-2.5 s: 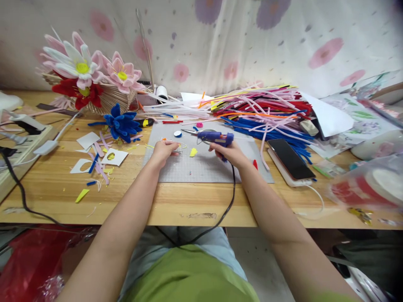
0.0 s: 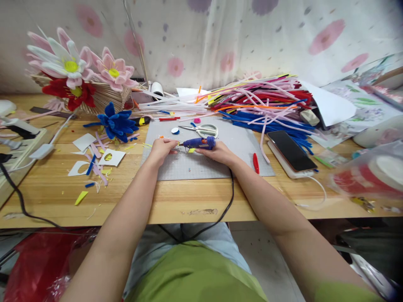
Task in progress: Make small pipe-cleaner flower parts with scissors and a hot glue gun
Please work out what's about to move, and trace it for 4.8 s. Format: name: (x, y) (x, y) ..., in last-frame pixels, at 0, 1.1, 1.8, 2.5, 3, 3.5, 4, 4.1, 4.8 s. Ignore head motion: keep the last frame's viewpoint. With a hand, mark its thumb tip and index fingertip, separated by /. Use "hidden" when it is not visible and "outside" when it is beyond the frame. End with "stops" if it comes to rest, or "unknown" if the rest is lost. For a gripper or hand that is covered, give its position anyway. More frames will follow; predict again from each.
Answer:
blue hot glue gun: (200, 143) (201, 142) (229, 125) (236, 127) stops
left hand: (180, 143)/(179, 143) (182, 142)/(179, 143) (180, 141)/(177, 142) (180, 139)/(175, 141) (178, 140)/(173, 142) (182, 137)/(179, 143) (187, 141)/(177, 137) (187, 141)/(175, 137) (182, 139)/(171, 134)
right hand: (196, 151)/(196, 148) (196, 149)/(197, 148) (221, 131)/(225, 139) (227, 131)/(231, 136) (228, 118)/(230, 112) (181, 145)/(186, 135) (182, 148)/(188, 138) (181, 149)/(187, 138) (186, 141)/(192, 135)

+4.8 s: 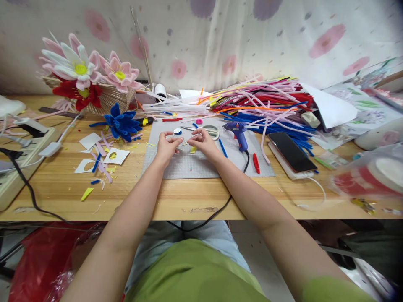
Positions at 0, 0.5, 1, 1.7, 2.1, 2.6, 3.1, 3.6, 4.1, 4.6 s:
left hand: (184, 139)/(173, 134) (175, 137)/(159, 120) (183, 142)/(185, 123) (173, 139)/(172, 140) (178, 144)/(179, 142) (180, 146)/(182, 144) (182, 146)/(182, 145) (181, 145)/(180, 145) (172, 137)/(168, 141) (171, 146)/(171, 143)
right hand: (188, 141)/(194, 135) (200, 133)/(202, 132) (200, 134)/(202, 133) (197, 138)/(198, 136) (188, 143)/(185, 142) (181, 145)/(181, 146) (185, 143)/(183, 143) (182, 145)/(182, 146) (201, 135)/(202, 139) (192, 136)/(194, 139)

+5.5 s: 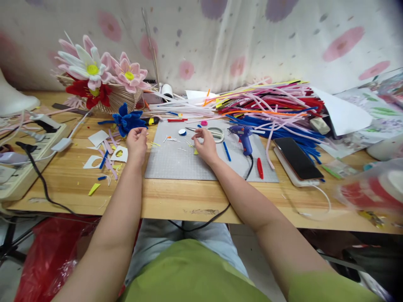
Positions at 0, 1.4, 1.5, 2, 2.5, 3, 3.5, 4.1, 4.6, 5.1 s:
left hand: (146, 129)/(146, 130) (151, 137)/(148, 133) (150, 137)/(147, 133) (193, 139)/(193, 129) (196, 138)/(195, 132) (192, 139)/(195, 130) (198, 150)/(198, 143) (201, 151)/(200, 145) (177, 139)/(173, 136) (162, 134)/(157, 132)
right hand: (197, 139)/(194, 133) (203, 135)/(201, 137) (203, 135)/(202, 137) (207, 129)/(203, 135) (229, 119)/(223, 126) (223, 133)/(218, 145) (213, 143)/(208, 152) (210, 146)/(202, 152) (211, 146)/(203, 145) (218, 142)/(216, 145)

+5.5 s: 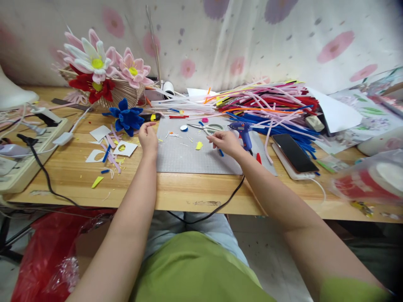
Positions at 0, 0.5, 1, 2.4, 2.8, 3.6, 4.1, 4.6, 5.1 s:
blue hot glue gun: (242, 129) (242, 129) (242, 129) (242, 129) (242, 129) (242, 129) (242, 129) (239, 128) (213, 136)
tiny thin white stick: (184, 145) (184, 145) (182, 142) (176, 138) (177, 137) (191, 141) stops
left hand: (151, 126)/(154, 124) (163, 127)/(154, 116) (180, 142)/(182, 132) (175, 138)/(175, 130) (175, 140)/(178, 133) (192, 146)/(196, 136) (187, 142)/(188, 134) (188, 142)/(187, 134) (188, 144)/(185, 132)
right hand: (207, 137)/(210, 145) (187, 142)/(187, 139) (186, 143)/(186, 140) (192, 142)/(194, 138) (210, 140)/(211, 140) (196, 144)/(194, 144) (207, 142)/(206, 142) (232, 138)/(239, 136) (211, 142)/(214, 144)

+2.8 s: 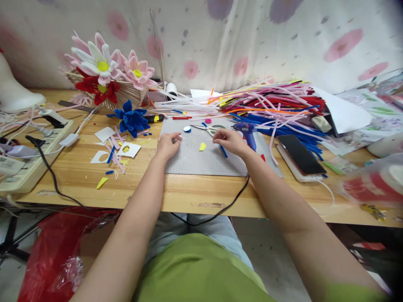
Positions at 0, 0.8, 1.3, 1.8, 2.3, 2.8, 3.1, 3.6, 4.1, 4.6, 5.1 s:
blue hot glue gun: (246, 130) (246, 130) (246, 130) (244, 129) (218, 137) (216, 140) (220, 137) (215, 141) stops
tiny thin white stick: (181, 138) (195, 142) (192, 141) (192, 142) stops
left hand: (178, 141)/(182, 133) (196, 147)/(200, 137) (190, 143)/(191, 135) (192, 143)/(191, 135) (192, 145)/(188, 133) stops
right hand: (214, 141)/(215, 141) (200, 146)/(198, 145) (211, 143)/(210, 143) (236, 139)/(243, 137) (215, 143)/(218, 145) (212, 146)/(214, 146) (214, 144)/(216, 145) (211, 148)/(211, 144) stops

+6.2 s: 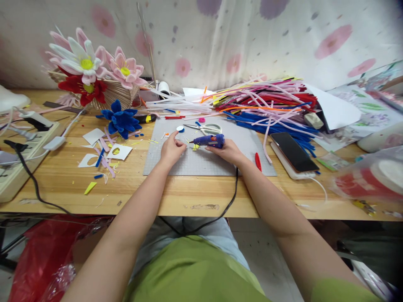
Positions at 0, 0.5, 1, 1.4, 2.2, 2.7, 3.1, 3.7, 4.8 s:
blue hot glue gun: (208, 141) (244, 123) (239, 128) stops
tiny thin white stick: (187, 145) (187, 143) (175, 132) (177, 132) (178, 134) (178, 134) (179, 134) (183, 137) (192, 149)
left hand: (185, 146)/(179, 131) (185, 144)/(178, 130) (173, 131)/(165, 123) (176, 133)/(169, 126) (179, 134)/(173, 127) (178, 134)/(174, 127) (179, 134)/(174, 127) (184, 138)/(180, 129) (193, 152)/(194, 135)
right hand: (206, 148)/(206, 144) (233, 129)/(234, 134) (234, 141)/(241, 134) (236, 147)/(244, 153) (198, 151)/(195, 147) (196, 151)/(196, 144) (197, 146)/(198, 140) (200, 142)/(205, 134) (197, 146)/(200, 137)

